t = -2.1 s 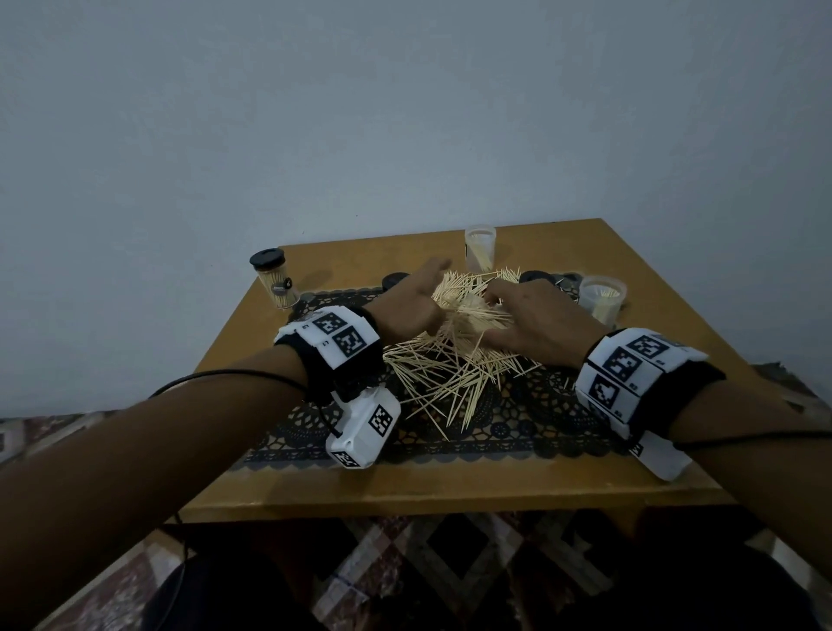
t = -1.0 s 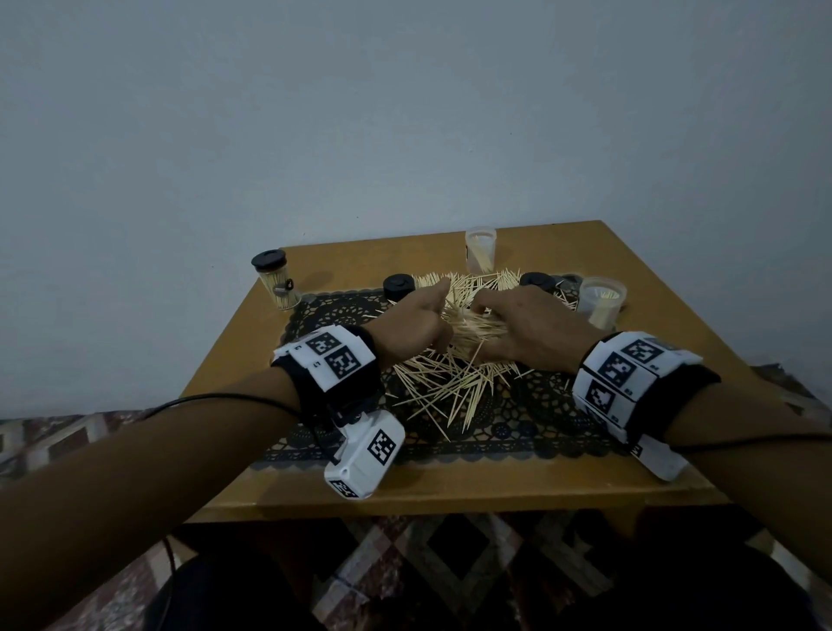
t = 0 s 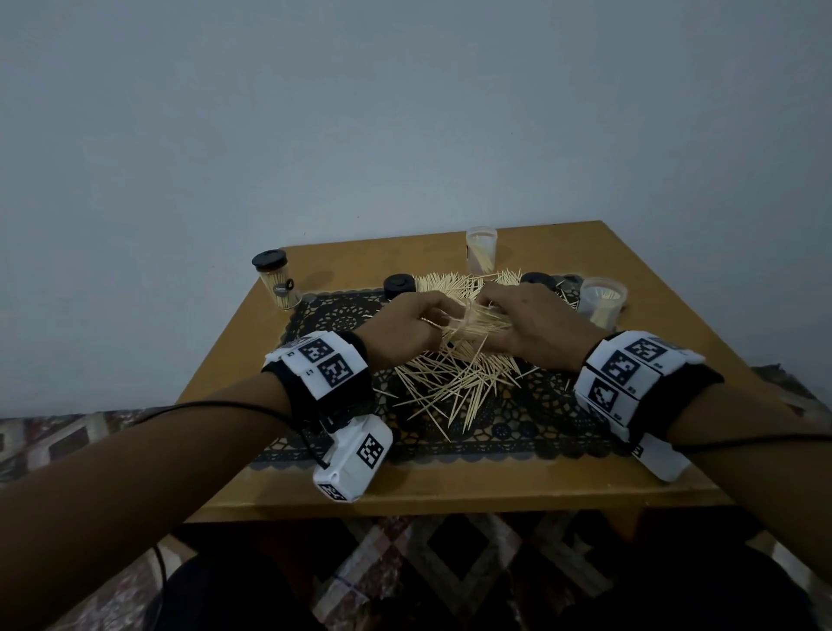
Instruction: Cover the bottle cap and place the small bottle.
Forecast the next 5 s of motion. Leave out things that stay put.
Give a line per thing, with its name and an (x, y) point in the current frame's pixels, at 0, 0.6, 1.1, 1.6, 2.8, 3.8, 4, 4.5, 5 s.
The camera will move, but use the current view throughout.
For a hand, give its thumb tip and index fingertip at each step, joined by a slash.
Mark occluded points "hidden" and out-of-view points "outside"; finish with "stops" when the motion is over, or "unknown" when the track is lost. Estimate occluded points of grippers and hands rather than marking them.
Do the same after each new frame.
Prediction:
small clear plastic toothpick bottle: (482, 323) (485, 321) (484, 319) (499, 295) (482, 317) (492, 323) (491, 325) (482, 331) (480, 324)
bunch of wooden toothpicks: hidden hidden hidden hidden (443, 344) (435, 335) (432, 331) (452, 334) hidden
left hand: (431, 344)/(464, 321) (429, 340)/(464, 322) (430, 331)/(454, 294) (472, 382)/(469, 340) (434, 363)/(429, 357) (414, 340)/(418, 339) (410, 337)/(414, 338) (446, 337)/(449, 319) (431, 327)/(440, 293)
right hand: (469, 343)/(476, 312) (470, 343)/(478, 307) (470, 339)/(481, 305) (483, 314)/(504, 282) (471, 342)/(482, 305) (481, 348)/(489, 311) (479, 350)/(487, 311) (471, 359)/(474, 320) (470, 348)/(479, 312)

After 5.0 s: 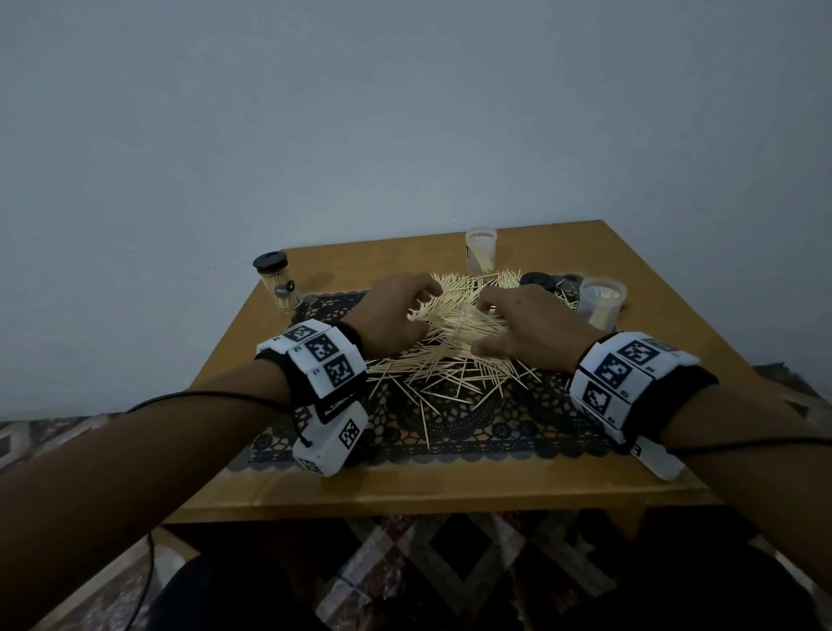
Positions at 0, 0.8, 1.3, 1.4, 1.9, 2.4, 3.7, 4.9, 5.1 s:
left hand: (430, 327)/(439, 294) (438, 346)/(460, 316) (431, 345)/(459, 321) (429, 341)/(462, 310) (427, 344)/(461, 322) (396, 382)/(398, 335) (394, 345)/(398, 340) (393, 354)/(402, 324) (346, 379)/(365, 333)

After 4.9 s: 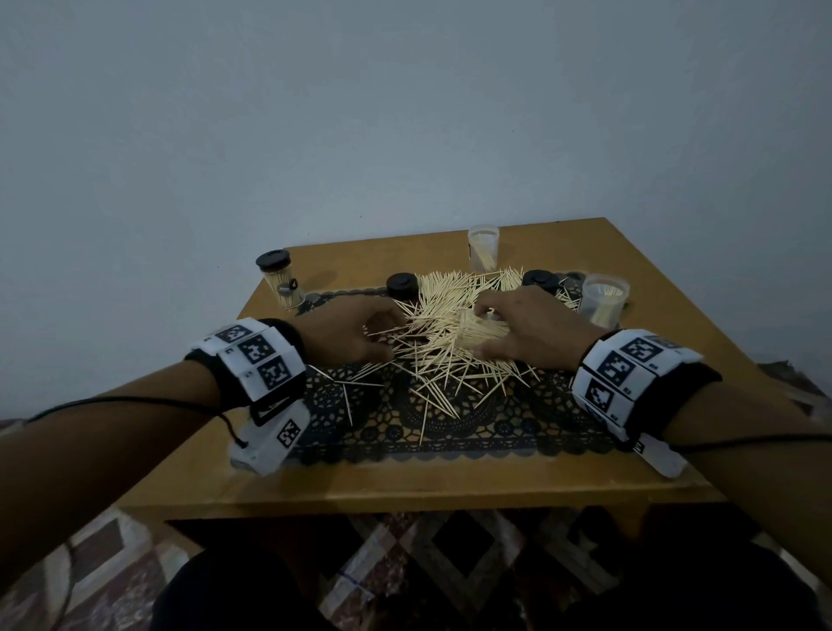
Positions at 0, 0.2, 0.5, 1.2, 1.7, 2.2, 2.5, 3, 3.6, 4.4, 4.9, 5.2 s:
bunch of wooden toothpicks: hidden hidden hidden hidden hidden hidden hidden hidden (387, 357) (395, 336) (448, 325) (458, 321)
left hand: (395, 352)/(404, 322) (348, 377)/(368, 331) (328, 375)/(343, 347) (309, 378)/(338, 354) (332, 358)/(330, 366) (370, 345)/(373, 326) (378, 345)/(390, 340) (397, 376)/(391, 340) (370, 362)/(370, 356) (385, 333)/(373, 338) (440, 325)/(439, 327) (450, 321)/(449, 310)

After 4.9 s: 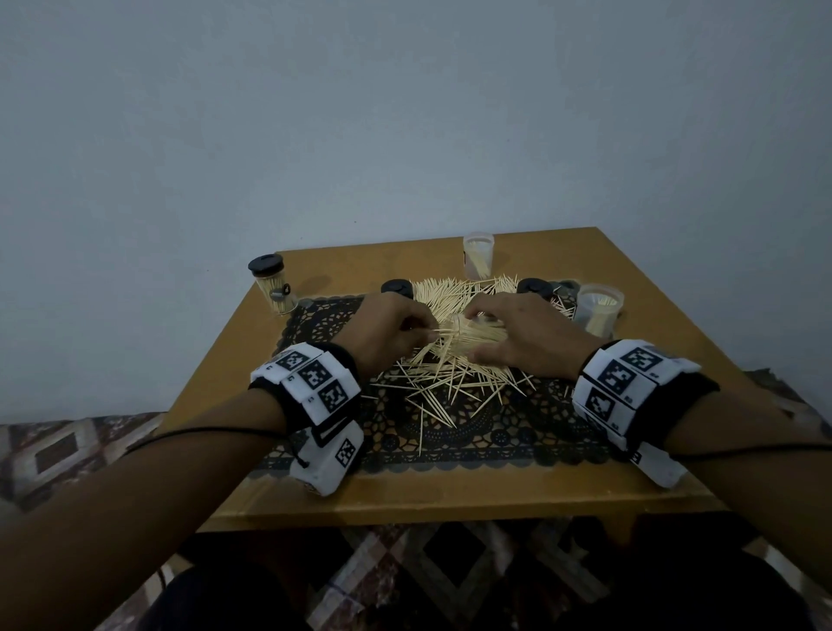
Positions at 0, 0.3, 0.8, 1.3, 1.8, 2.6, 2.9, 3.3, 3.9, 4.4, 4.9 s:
small clear plastic toothpick bottle: (477, 334) (479, 333) (476, 334) (500, 313) (502, 322) (500, 319) (497, 318) (496, 319) (499, 319) (499, 319) (489, 325)
bunch of wooden toothpicks: hidden hidden hidden hidden hidden hidden hidden hidden (460, 291) (459, 292) (448, 327)
left hand: (436, 332)/(435, 334) (447, 329)/(445, 317) (441, 323)/(460, 297) (446, 362)/(467, 325) (442, 322)/(441, 321) (459, 292)/(439, 282) (461, 291)/(436, 287) (463, 302)/(439, 290) (443, 298)/(443, 296) (440, 297)/(439, 292) (429, 331)/(428, 325)
right hand: (466, 356)/(466, 318) (465, 354)/(467, 318) (459, 356)/(468, 321) (492, 329)/(504, 300) (493, 338)/(500, 305) (489, 332)/(499, 300) (486, 333)/(494, 300) (484, 333)/(493, 300) (484, 333)/(494, 300) (484, 335)/(494, 302) (481, 346)/(487, 312)

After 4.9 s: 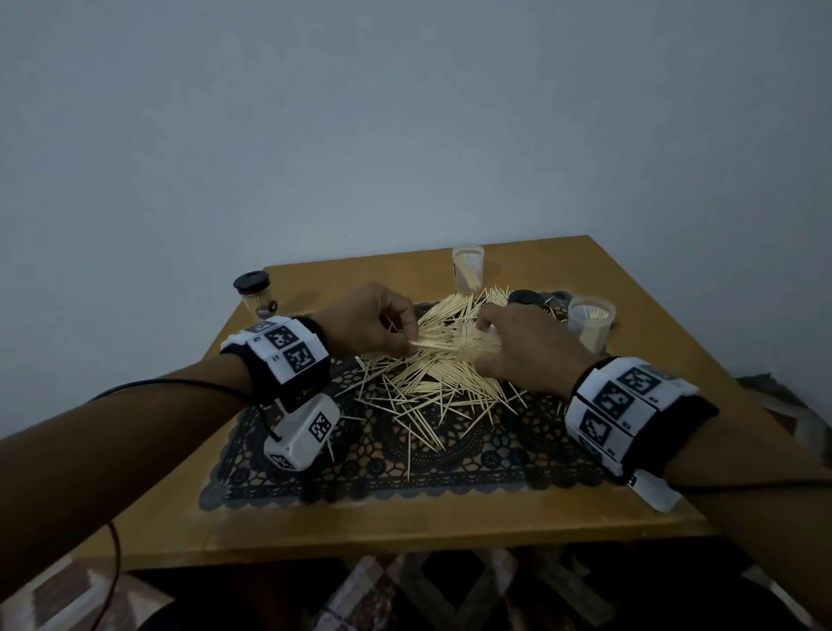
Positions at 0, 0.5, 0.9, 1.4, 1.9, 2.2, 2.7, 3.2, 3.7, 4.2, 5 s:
small clear plastic toothpick bottle: (478, 341) (468, 354) (473, 352) (473, 350) (469, 342) (471, 345) (481, 338) (477, 346) (478, 347) (472, 349) (471, 343)
bunch of wooden toothpicks: hidden hidden hidden hidden hidden hidden (421, 365) (423, 359) (419, 344) (438, 345) (434, 338)
left hand: (416, 348)/(415, 342) (433, 365)/(431, 349) (444, 357)/(446, 329) (415, 347)/(422, 336) (430, 325)/(431, 321) (420, 329)/(431, 308) (419, 387)/(410, 365) (417, 370)/(412, 370) (397, 353)/(402, 348) (420, 350)/(432, 336) (421, 339)/(412, 324)
right hand: (470, 362)/(476, 327) (458, 376)/(461, 341) (459, 375)/(466, 336) (458, 374)/(467, 335) (455, 361)/(470, 326) (460, 362)/(474, 326) (471, 363)/(483, 325) (466, 367)/(473, 331) (470, 368)/(475, 332) (460, 368)/(467, 331) (457, 363)/(466, 325)

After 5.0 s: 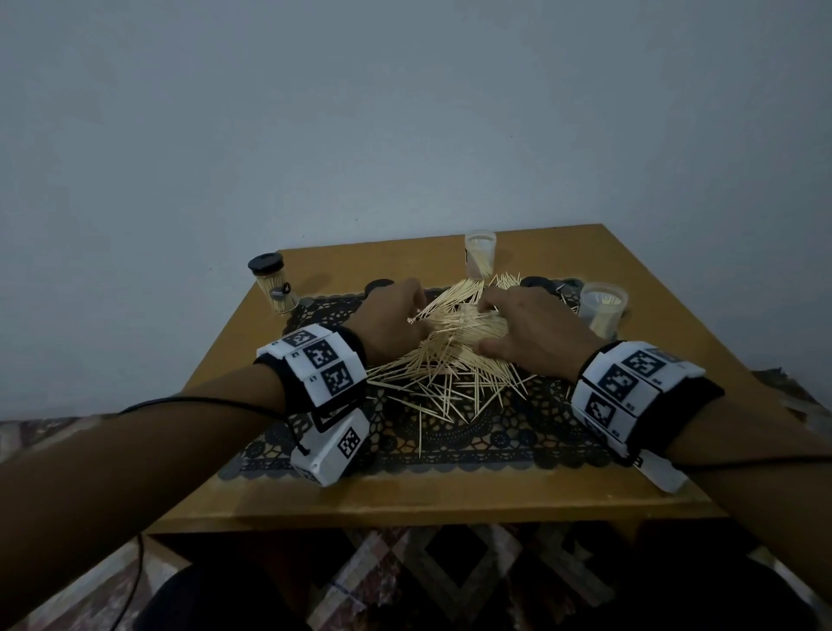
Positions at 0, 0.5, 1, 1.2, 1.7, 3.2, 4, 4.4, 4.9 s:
left hand: (434, 322)/(424, 308) (443, 319)/(449, 316) (433, 325)/(438, 309) (432, 320)/(434, 304) (426, 316)/(438, 311) (427, 331)/(440, 305) (437, 319)/(441, 309) (439, 320)/(446, 306) (416, 313)/(433, 303)

